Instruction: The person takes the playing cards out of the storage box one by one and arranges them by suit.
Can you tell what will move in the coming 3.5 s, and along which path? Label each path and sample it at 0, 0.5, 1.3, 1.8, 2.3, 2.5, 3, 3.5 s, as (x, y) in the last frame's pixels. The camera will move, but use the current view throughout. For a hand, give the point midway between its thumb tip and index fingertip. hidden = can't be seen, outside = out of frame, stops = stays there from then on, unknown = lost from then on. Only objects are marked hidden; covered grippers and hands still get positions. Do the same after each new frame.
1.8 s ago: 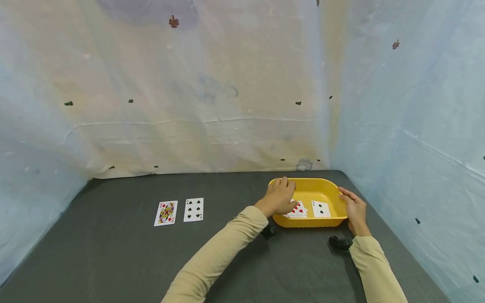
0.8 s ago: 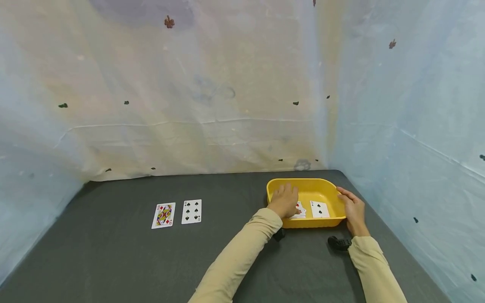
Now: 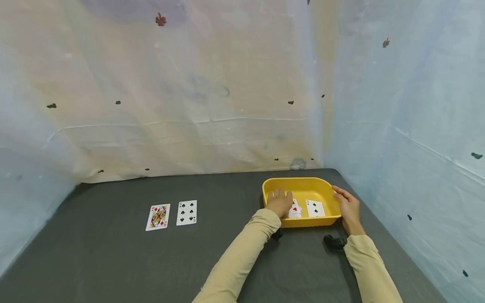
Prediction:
seven of hearts card: (292, 208) (292, 207) (294, 206) (297, 200) (297, 197) (297, 194) (293, 188) (284, 180)
left hand: (284, 207) (284, 207) (287, 201) (291, 200) (291, 195) (291, 193) (284, 186) (275, 180)

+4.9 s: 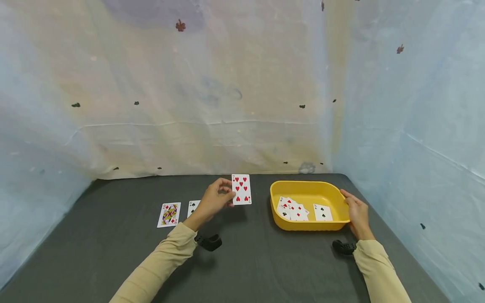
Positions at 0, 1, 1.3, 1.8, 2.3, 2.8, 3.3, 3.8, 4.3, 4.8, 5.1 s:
seven of hearts card: (241, 189) (228, 210) stops
left hand: (231, 191) (217, 209) (216, 211) (216, 211) (219, 207) (230, 203) (243, 193) (258, 184) (276, 184) (290, 188) (294, 189)

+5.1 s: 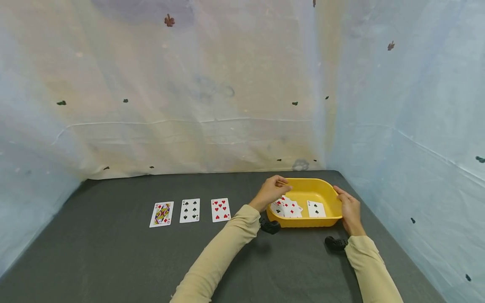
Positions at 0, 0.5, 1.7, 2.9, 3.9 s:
left hand: (288, 186) (293, 193) (292, 204) (291, 209) (291, 211)

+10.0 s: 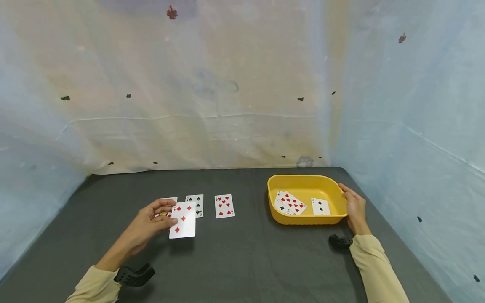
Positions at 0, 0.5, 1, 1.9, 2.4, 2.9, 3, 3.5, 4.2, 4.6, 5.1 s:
five of diamonds card: (183, 220) (165, 231) (154, 244) (154, 247) (155, 249) (155, 249) (156, 249) (157, 245) stops
left hand: (172, 213) (155, 222) (149, 234) (148, 238) (148, 238) (147, 239) (147, 239) (152, 227) (173, 213) (194, 210) (215, 203)

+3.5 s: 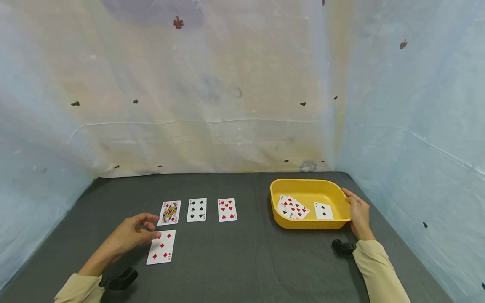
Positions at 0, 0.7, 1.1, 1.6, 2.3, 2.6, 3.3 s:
left hand: (156, 229) (177, 215) (197, 212) (217, 206) (245, 202) (259, 199) (280, 197)

